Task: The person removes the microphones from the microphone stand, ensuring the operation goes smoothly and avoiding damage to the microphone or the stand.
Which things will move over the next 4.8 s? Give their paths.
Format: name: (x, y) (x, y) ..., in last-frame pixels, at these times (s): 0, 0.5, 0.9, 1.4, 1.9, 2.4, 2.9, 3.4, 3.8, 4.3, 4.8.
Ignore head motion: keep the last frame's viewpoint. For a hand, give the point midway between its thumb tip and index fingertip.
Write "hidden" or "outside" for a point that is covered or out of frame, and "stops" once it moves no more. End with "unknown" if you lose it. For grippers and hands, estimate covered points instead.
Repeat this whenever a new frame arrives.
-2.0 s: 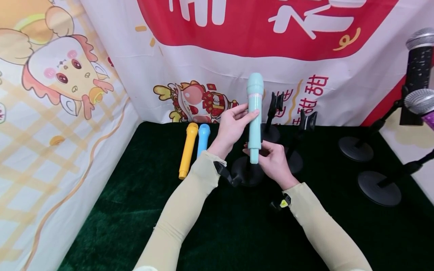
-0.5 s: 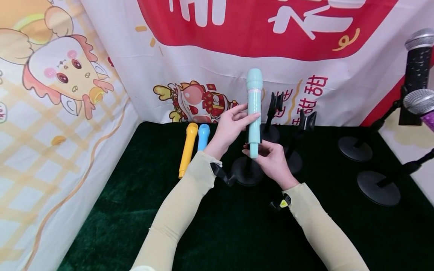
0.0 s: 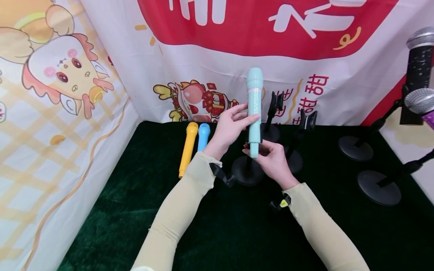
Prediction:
mint green toy microphone: (254, 111) (255, 112) (255, 109) (254, 106) (254, 104) (254, 104) (255, 105) (255, 106) (255, 103) (254, 95) (245, 80)
left hand: (251, 109) (251, 107) (251, 105) (251, 101) (250, 98) (251, 102) (250, 105) (250, 106) (251, 103) (249, 95) (240, 83)

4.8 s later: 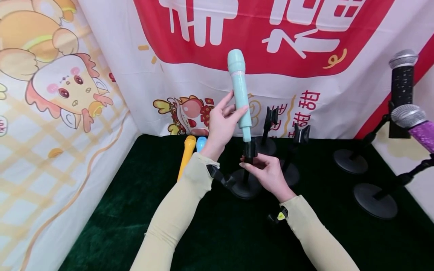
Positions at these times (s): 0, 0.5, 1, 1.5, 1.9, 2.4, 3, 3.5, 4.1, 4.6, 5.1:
mint green toy microphone: (241, 95) (232, 95) (224, 95) (213, 106) (206, 114) (199, 125) (189, 135) (176, 139) (171, 145) (171, 154) (172, 159)
left hand: (237, 98) (229, 99) (220, 101) (210, 109) (203, 118) (196, 129) (186, 138) (173, 143) (167, 148) (167, 156) (168, 160)

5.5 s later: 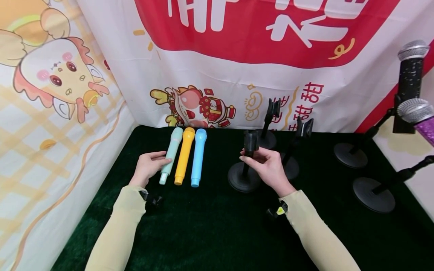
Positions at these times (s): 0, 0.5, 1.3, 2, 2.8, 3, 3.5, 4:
black round-base microphone stand: (247, 163) (247, 163) (247, 163) (247, 163) (283, 177) (299, 178) (329, 167) (328, 145)
left hand: (166, 155) (164, 151) (180, 142) (204, 153) (215, 159) (217, 159) (220, 162) (221, 164)
right hand: (240, 154) (240, 154) (240, 154) (242, 157) (279, 173) (294, 172) (326, 161) (326, 139)

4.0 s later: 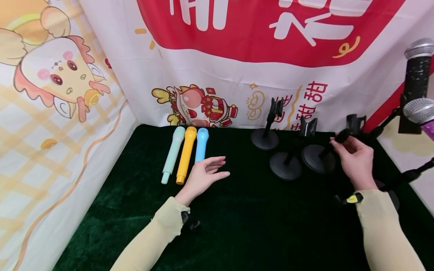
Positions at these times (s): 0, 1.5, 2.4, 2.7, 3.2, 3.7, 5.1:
black round-base microphone stand: (332, 145) (318, 123) stops
black glitter microphone with silver head: (415, 84) (415, 84) (415, 84) (415, 84) (415, 84) (407, 84) (385, 83)
black round-base microphone stand: (374, 134) (374, 134) (373, 136) (374, 134) (367, 135) (362, 136) (345, 135)
right hand: (329, 139) (347, 138) (369, 130) (366, 130) (357, 129) (352, 130) (339, 132)

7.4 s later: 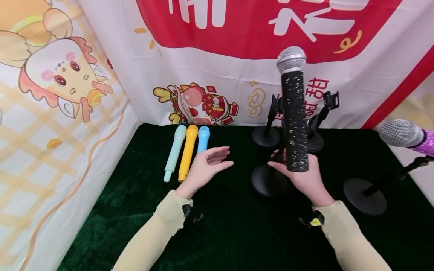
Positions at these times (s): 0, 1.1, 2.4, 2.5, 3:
black glitter microphone with silver head: (294, 109) (268, 109) stops
black round-base microphone stand: (278, 158) (259, 154) stops
left hand: (227, 153) (245, 116) (264, 104) (264, 104) (265, 100)
right hand: (273, 158) (252, 151) stops

